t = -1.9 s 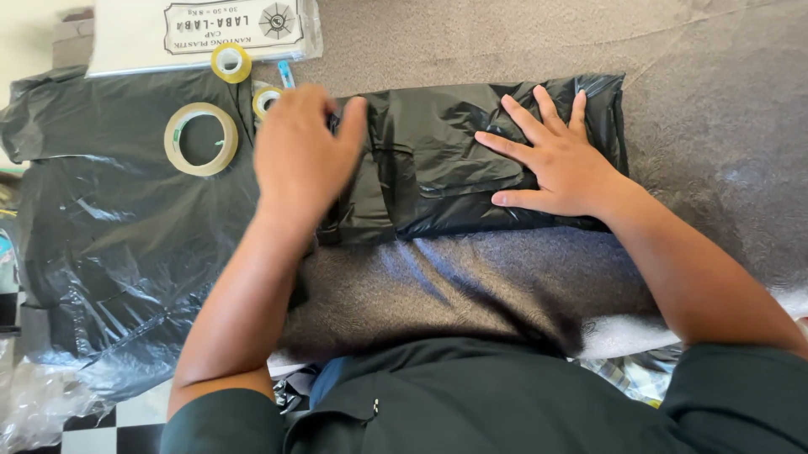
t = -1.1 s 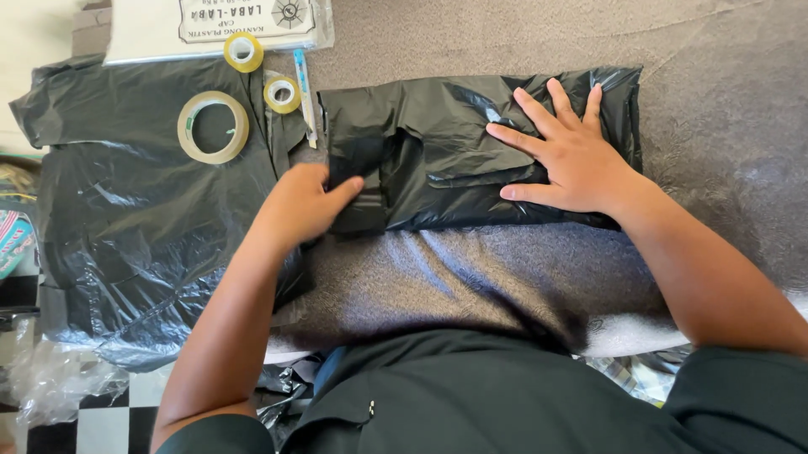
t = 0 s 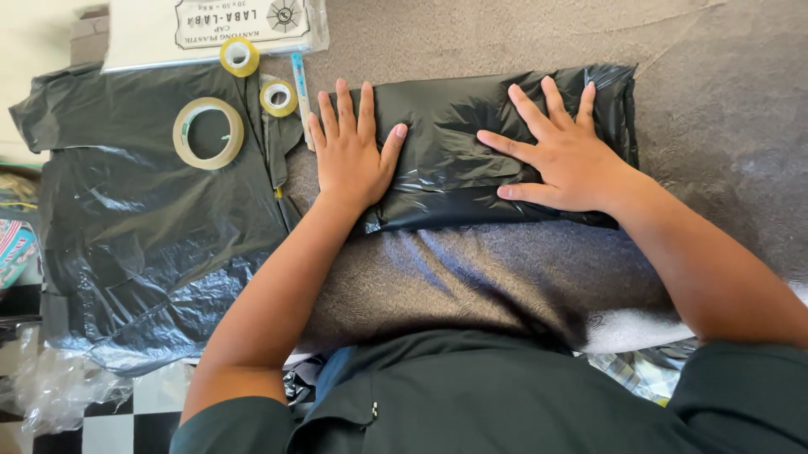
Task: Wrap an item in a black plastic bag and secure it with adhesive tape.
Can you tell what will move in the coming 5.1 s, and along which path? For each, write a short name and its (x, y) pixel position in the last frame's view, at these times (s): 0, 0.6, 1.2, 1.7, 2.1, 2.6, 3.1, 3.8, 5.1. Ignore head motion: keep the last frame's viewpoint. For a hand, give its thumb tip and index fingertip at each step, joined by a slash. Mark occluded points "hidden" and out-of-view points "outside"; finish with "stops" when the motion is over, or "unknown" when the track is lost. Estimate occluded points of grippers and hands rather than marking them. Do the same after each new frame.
black plastic-wrapped package: (480, 149) (474, 152) (474, 150) (476, 150) (476, 152) (473, 153) (473, 153) (473, 86) (469, 81)
left hand: (401, 129)/(366, 86) (413, 138)/(395, 86) (454, 181)/(447, 108) (453, 180)/(447, 113) (453, 181)/(446, 113) (421, 178)/(413, 97) (428, 243)/(424, 127) (422, 155)/(432, 99) (245, 70)/(244, 57)
right hand: (501, 193)/(478, 135) (562, 121)/(540, 100) (503, 172)/(494, 104) (498, 171)/(487, 114) (498, 172)/(486, 117) (552, 137)/(535, 103) (537, 232)/(530, 131) (515, 158)/(493, 85) (519, 135)/(498, 85)

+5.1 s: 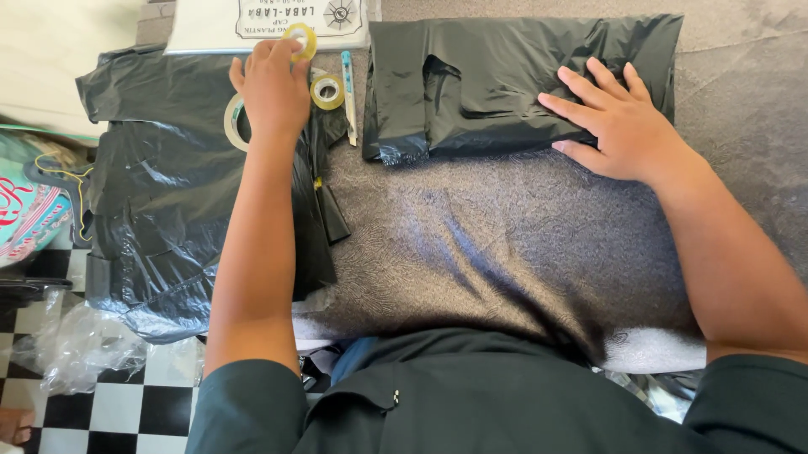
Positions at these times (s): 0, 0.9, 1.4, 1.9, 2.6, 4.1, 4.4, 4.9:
small pale yellow tape roll: (327, 91) (331, 78) (474, 158) (460, 190) (466, 205) (465, 197) (478, 175) (480, 162)
small thick yellow tape roll: (298, 43) (307, 65) stops
left hand: (299, 63)/(300, 50) (335, 98)/(335, 89) (462, 169)/(473, 165) (480, 201)/(469, 200) (465, 213)/(466, 217) (451, 208)/(472, 213) (476, 194)/(486, 184) (482, 186)/(483, 173)
right hand: (559, 148)/(543, 97) (555, 172)/(541, 100) (502, 166)/(519, 105) (473, 193)/(475, 185) (468, 204)/(469, 194) (475, 196)/(474, 185) (490, 177)/(485, 161) (494, 171)/(493, 167)

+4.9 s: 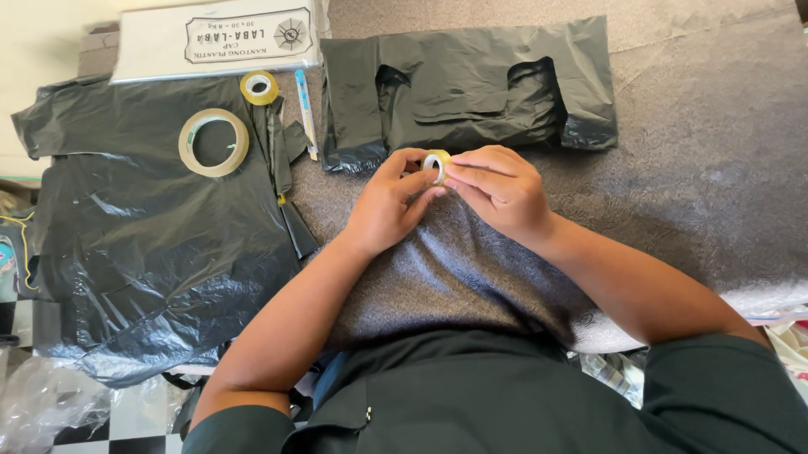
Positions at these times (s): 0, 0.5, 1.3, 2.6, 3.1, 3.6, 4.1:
small pale yellow tape roll: (436, 166) (442, 174) (450, 178) (446, 182) (445, 192) (427, 204) (438, 213)
left hand: (442, 191)/(441, 178) (445, 193)/(445, 184) (452, 195)/(450, 190) (456, 196)/(445, 192) (459, 213)/(456, 172) (449, 212)/(434, 180) (460, 231)/(445, 200)
right hand: (450, 175)/(448, 170) (457, 172)/(457, 174) (464, 167)/(468, 174) (459, 171)/(459, 172) (462, 175)/(465, 178) stops

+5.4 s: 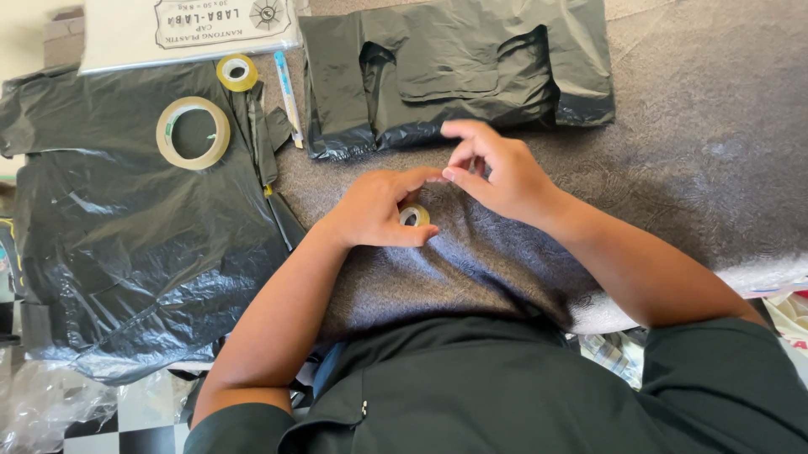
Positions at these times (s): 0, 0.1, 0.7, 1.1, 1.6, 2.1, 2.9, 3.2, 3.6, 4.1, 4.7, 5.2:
small pale yellow tape roll: (413, 218) (412, 220) (341, 158) (325, 155) (318, 151) (335, 149) (337, 149) (320, 143) (243, 161) stops
blue and white utility knife: (288, 97) (288, 97) (288, 97) (301, 75) (323, 40) (375, 122) (373, 126) (371, 116) (296, 105) (284, 125) stops
left hand: (436, 234)/(443, 177) (435, 238)/(442, 178) (365, 162)/(340, 95) (347, 157)/(313, 91) (339, 148)/(302, 85) (355, 149)/(327, 87) (358, 150)/(329, 87) (344, 139)/(292, 67) (269, 172)/(188, 105) (344, 148)/(296, 72) (390, 155)/(369, 86) (420, 141)/(361, 71)
right hand: (447, 170)/(455, 150) (447, 175)/(457, 113) (347, 102)/(339, 94) (287, 92)/(305, 116) (340, 30)/(334, 32) (394, 118)/(388, 117) (394, 117)/(385, 121) (390, 117)/(386, 114) (308, 125)/(303, 93) (291, 87)/(277, 77) (386, 116)/(385, 119) (474, 106)/(470, 110)

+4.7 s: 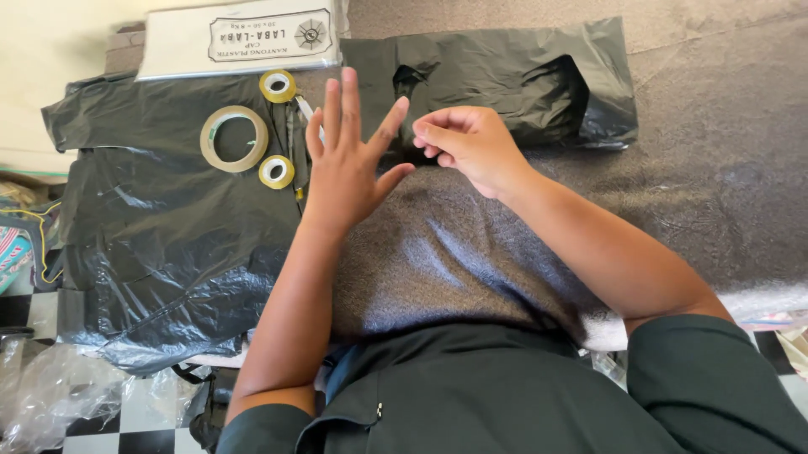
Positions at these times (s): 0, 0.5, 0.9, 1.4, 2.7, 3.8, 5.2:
black plastic-wrapped package: (487, 88) (487, 88) (488, 91) (487, 92) (486, 94) (485, 94) (509, 100)
left hand: (416, 166)/(403, 101) (444, 154)/(393, 88) (478, 154)/(471, 101) (482, 114)/(481, 99) (484, 118)/(485, 95) (505, 149)/(487, 106) (444, 116)/(453, 100)
right hand: (417, 129)/(415, 132) (498, 124)/(494, 128) (501, 127)/(500, 127) (510, 93)/(510, 108) (495, 104)/(513, 98) (497, 123)/(507, 121) (587, 136)/(611, 178)

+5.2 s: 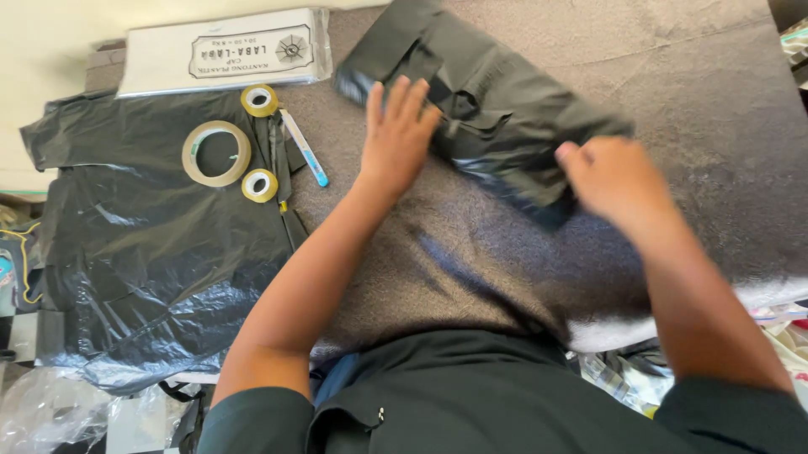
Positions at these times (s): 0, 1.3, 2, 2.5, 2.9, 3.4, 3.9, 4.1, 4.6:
black plastic-wrapped package: (486, 111) (464, 138) (466, 135) (468, 137) (467, 134) (449, 138) (439, 150) stops
left hand: (425, 128)/(433, 111) (446, 127)/(437, 86) (444, 127)/(440, 93) (464, 208)/(454, 142) (462, 207)/(454, 151) (426, 180)/(415, 134) (431, 182)/(414, 134) (433, 192)/(414, 134) (412, 204)/(428, 185)
right hand: (563, 144)/(588, 185) (451, 118)/(469, 70) (449, 120)/(457, 86) (456, 204)/(473, 132) (449, 212)/(458, 147) (449, 232)/(439, 156) (442, 216)/(439, 160) (444, 213)/(438, 161) (435, 89)/(428, 76)

